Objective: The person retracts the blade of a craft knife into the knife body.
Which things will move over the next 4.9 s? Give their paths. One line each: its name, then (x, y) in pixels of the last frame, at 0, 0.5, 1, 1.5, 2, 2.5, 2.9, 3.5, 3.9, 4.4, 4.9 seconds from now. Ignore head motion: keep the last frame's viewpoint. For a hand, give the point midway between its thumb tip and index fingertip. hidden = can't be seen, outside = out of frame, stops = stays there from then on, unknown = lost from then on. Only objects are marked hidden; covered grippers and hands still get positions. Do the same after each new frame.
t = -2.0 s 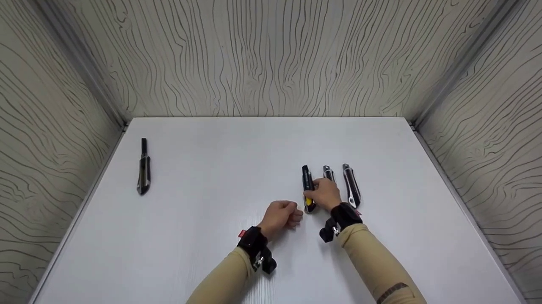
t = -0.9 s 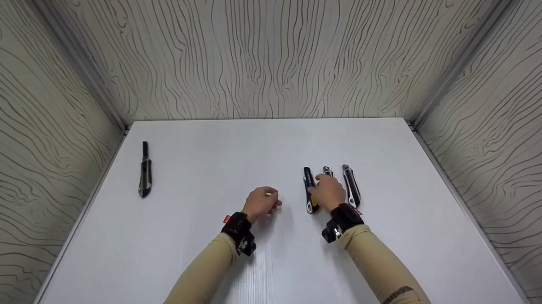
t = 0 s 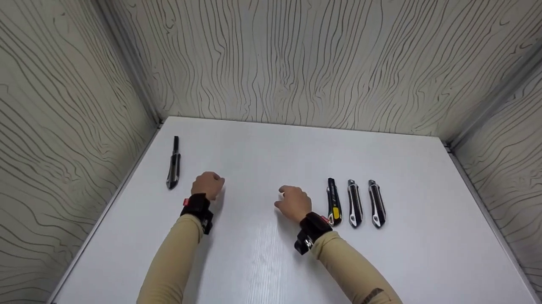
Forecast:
silver and black craft knife: (174, 169) (174, 169) (175, 167) (176, 165) (184, 164) (207, 158) (240, 160) (286, 177) (301, 188) (303, 191) (303, 196)
left hand: (228, 187) (180, 188) (179, 193) (184, 190) (191, 187) (213, 181) (244, 184) (287, 201) (302, 210) (303, 214) (306, 217)
right hand: (284, 205) (277, 205) (279, 203) (281, 201) (284, 202) (289, 201) (297, 201) (306, 190) (313, 188) stops

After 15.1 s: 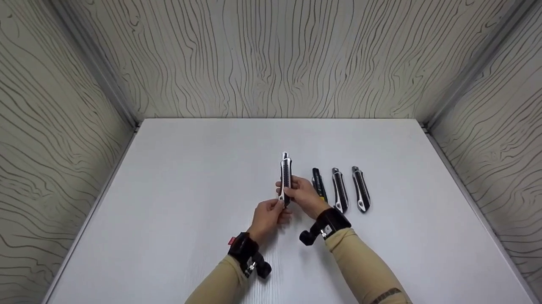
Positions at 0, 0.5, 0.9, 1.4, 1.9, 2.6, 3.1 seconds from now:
silver and black craft knife: (285, 180) (283, 180) (284, 180) (285, 181) (293, 183) (295, 191) (295, 193)
right hand: (289, 191) (287, 192) (287, 194) (291, 193) (299, 195) (300, 203) (300, 203)

